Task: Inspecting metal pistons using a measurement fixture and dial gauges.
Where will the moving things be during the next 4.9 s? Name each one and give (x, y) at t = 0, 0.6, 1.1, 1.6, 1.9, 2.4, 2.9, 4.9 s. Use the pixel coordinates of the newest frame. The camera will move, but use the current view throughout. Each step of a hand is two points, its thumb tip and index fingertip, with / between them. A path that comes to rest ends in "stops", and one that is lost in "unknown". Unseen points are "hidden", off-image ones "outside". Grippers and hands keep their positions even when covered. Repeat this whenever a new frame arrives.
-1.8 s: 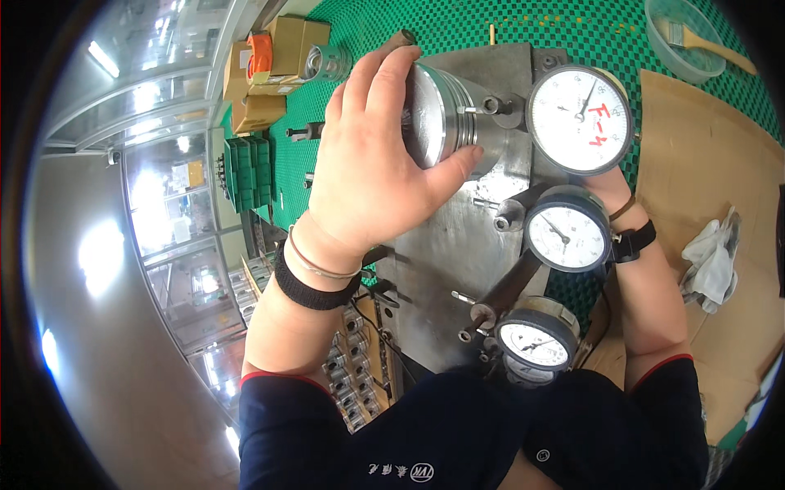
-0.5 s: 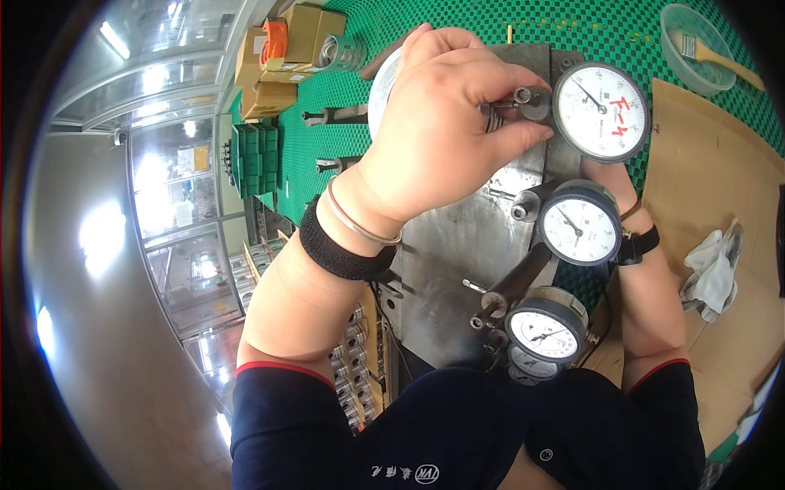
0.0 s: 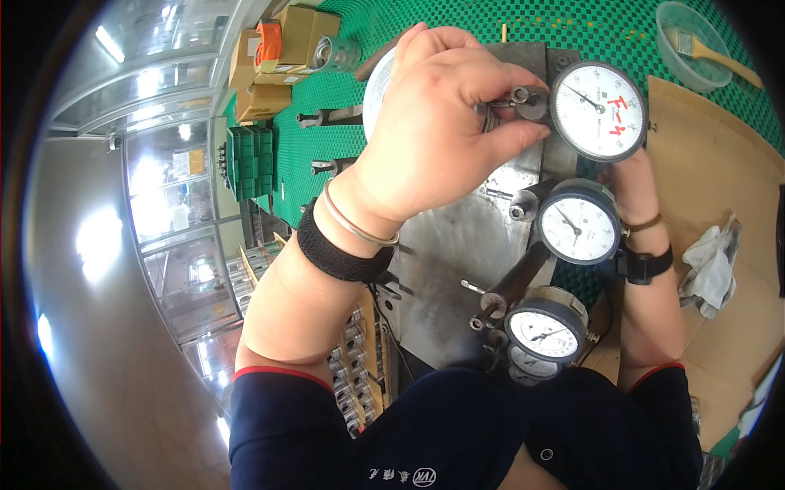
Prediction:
plain metal piston: (420, 102) (420, 102) (420, 102) (420, 102) (420, 102) (412, 119) (405, 117) (483, 141)
L-shaped hex key: hidden (658, 147) (658, 137) (653, 146) (651, 142) (648, 142) (624, 137) (614, 135)
left hand: (521, 132)/(534, 87) (504, 123)/(518, 75) (500, 123)/(515, 75) (512, 126)/(520, 80) (506, 120)/(516, 77) (455, 157)/(465, 37) (475, 159)/(438, 35) (452, 53)/(438, 77)
right hand: (609, 132)/(596, 134) (705, 135)/(689, 114) (694, 125)/(681, 104) (707, 141)/(682, 128) (701, 133)/(677, 123) (701, 143)/(678, 133) (705, 140)/(684, 130) (714, 139)/(683, 135)

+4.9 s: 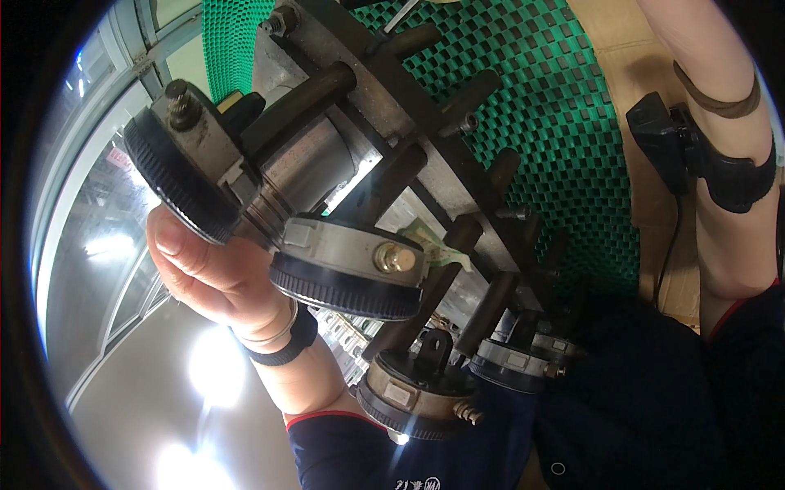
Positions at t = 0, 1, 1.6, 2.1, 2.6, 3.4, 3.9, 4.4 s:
L-shaped hex key: (402, 15) (415, 0) outside (408, 21) (407, 19) (433, 12) outside (645, 394)
left hand: (154, 250)/(206, 203) (160, 233)/(214, 199) (171, 213)/(220, 202) (169, 218)/(216, 189) (172, 214)/(218, 187) (190, 185)/(216, 174) (184, 154)/(208, 134) (356, 409)/(354, 395)

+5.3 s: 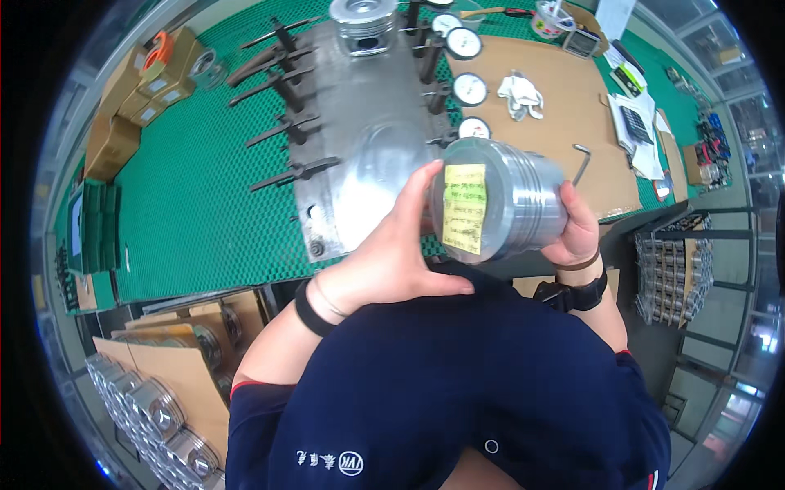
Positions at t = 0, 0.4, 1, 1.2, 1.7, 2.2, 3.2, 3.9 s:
metal piston with yellow label: (497, 200) (414, 205) (399, 187) (397, 186) (396, 166) (383, 147) (386, 137) (386, 135)
L-shaped hex key: (581, 165) (544, 172) (499, 181) (491, 175) (462, 187) (443, 178) (426, 184) (424, 182)
left hand: (470, 288)/(439, 166) (409, 247)/(361, 156) (397, 240)/(392, 145) (418, 227)/(375, 146) (386, 224)/(380, 149) (371, 195)/(356, 129) (378, 182)/(358, 115) (374, 179)/(359, 113)
right hand: (572, 181)/(524, 165) (452, 246)/(439, 238) (488, 190)/(484, 213) (482, 181)/(465, 188) (461, 196)/(444, 186) (446, 194)/(433, 170) (434, 201)/(426, 160) (433, 200)/(426, 160)

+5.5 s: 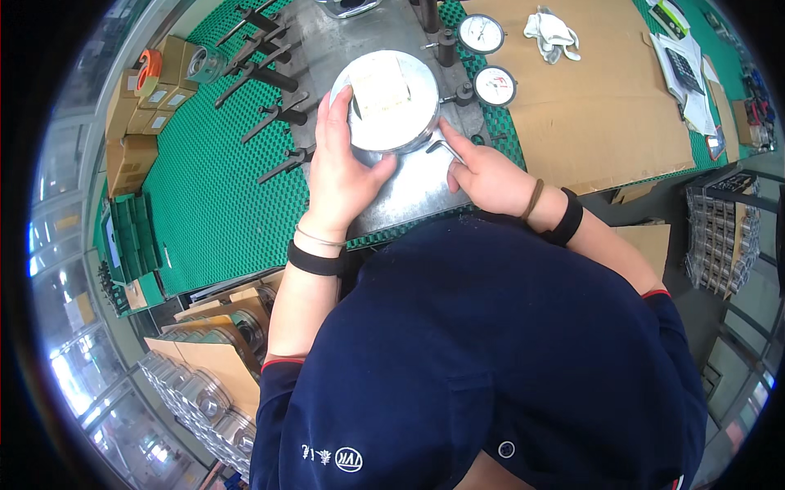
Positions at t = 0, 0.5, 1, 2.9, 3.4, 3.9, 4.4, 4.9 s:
L-shaped hex key: (445, 147) (446, 147) (445, 147) (257, 166) (285, 148) (290, 176) (246, 187) (251, 182)
right hand: (457, 167)/(443, 122) (458, 167)/(444, 122) (457, 167)/(443, 122) (461, 213)/(460, 201) (471, 211)/(466, 207) (471, 204)/(467, 203) (474, 195)/(471, 197) unknown

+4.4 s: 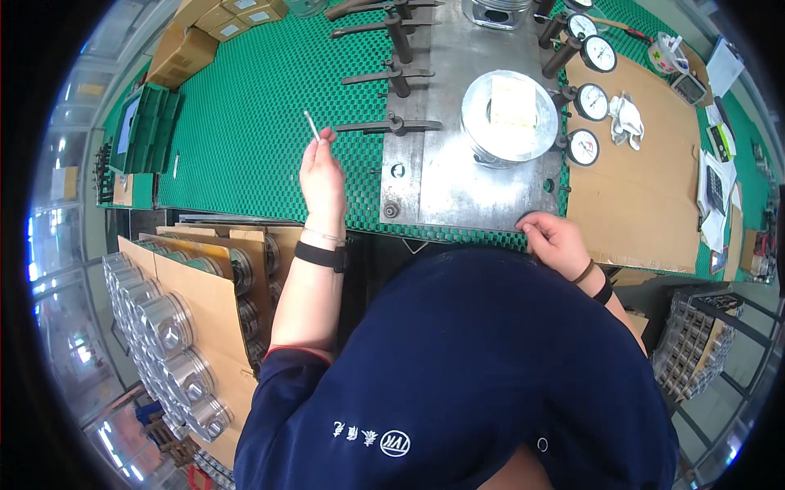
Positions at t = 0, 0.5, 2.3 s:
L-shaped hex key: (313, 127) (321, 124) (327, 119)
left hand: (323, 140)/(330, 130) (329, 136)/(337, 128) (339, 137)/(332, 120)

